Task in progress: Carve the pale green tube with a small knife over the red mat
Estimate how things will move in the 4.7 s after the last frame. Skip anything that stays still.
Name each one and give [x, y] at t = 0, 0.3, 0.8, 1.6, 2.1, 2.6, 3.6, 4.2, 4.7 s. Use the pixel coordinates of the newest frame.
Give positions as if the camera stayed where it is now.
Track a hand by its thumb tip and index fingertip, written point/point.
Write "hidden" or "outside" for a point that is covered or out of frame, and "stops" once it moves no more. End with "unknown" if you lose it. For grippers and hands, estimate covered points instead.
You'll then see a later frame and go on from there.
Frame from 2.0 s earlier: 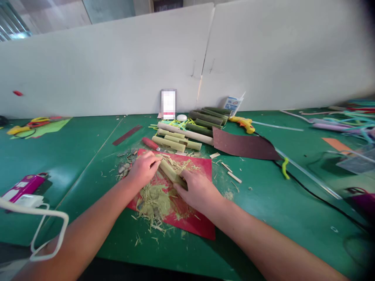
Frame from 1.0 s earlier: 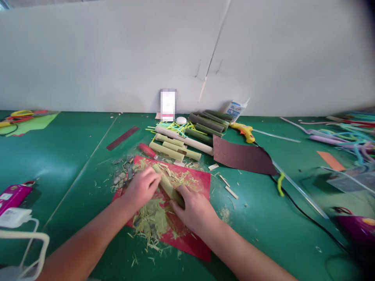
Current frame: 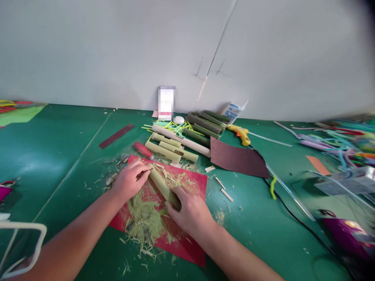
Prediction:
small knife blade: [151, 168] [156, 177] [150, 170] [153, 166] [150, 171] [155, 183] [145, 170] [152, 178] [148, 168]
left hand: [148, 172]/[152, 168] [152, 178]/[157, 175] [149, 173]/[154, 169] [154, 167]/[159, 162] [148, 174]/[153, 169] [151, 180]/[156, 177] [142, 174]/[148, 169] [149, 178]/[155, 176] [147, 174]/[152, 170]
right hand: [171, 202]/[171, 196] [170, 203]/[171, 196] [168, 201]/[171, 196] [167, 202]/[171, 197] [167, 205]/[169, 198] [166, 204]/[168, 200] [168, 205]/[170, 203] stops

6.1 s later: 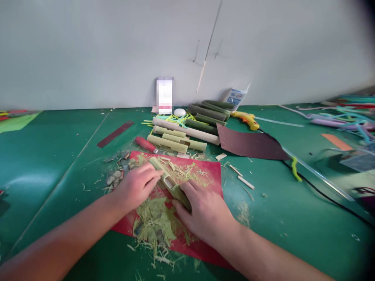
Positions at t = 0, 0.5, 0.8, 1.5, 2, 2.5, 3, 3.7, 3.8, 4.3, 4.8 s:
small knife blade: [161, 174] [162, 175] [158, 167] [155, 165] [154, 163] [151, 159] [152, 163] [149, 163] [157, 170] stops

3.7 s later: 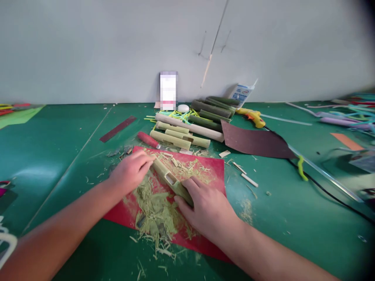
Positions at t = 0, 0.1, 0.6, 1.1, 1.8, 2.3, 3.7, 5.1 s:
small knife blade: [152, 160] [160, 167] [159, 167] [160, 169] [152, 157] [153, 158] [155, 163] [154, 159]
left hand: [156, 169]/[161, 166] [156, 169]/[162, 166] [156, 169]/[162, 166] [158, 171]/[164, 167] [155, 166]/[159, 164] [157, 167]/[162, 166] [155, 164]/[161, 161] [152, 161]/[157, 157]

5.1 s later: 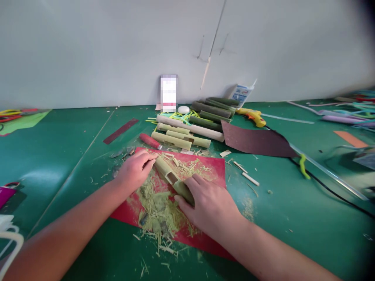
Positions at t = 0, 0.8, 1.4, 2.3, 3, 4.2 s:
small knife blade: [156, 158] [153, 160] [165, 172] [168, 179] [160, 167] [160, 166]
left hand: [154, 160]/[159, 156] [158, 167]/[163, 164] [166, 178]/[172, 173] [161, 175]/[167, 169] [158, 169]/[164, 165] [157, 169]/[163, 164]

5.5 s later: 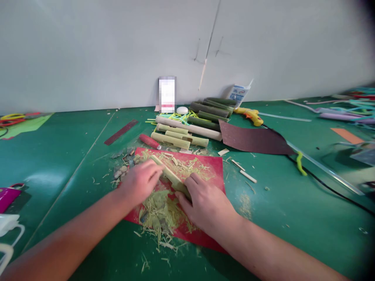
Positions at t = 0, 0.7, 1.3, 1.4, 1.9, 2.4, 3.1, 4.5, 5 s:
small knife blade: [163, 169] [159, 165] [154, 160] [162, 168] [152, 159] [153, 159] [171, 180] [160, 165] [168, 178]

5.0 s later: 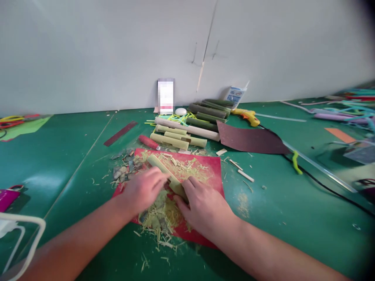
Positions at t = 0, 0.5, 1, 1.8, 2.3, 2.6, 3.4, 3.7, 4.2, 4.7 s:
small knife blade: [167, 177] [168, 178] [164, 174] [159, 168] [151, 158] [153, 158] [160, 163] [159, 162] [164, 169] [158, 160]
left hand: [163, 176]/[169, 173] [162, 173]/[168, 169] [158, 168]/[163, 166] [156, 169]/[162, 166] [151, 163]/[156, 160] [155, 166]/[160, 162] stops
right hand: [180, 194]/[184, 193] [179, 193]/[184, 194] [179, 193]/[184, 194] [180, 192]/[186, 193] [181, 191]/[183, 189] [182, 188]/[186, 191] stops

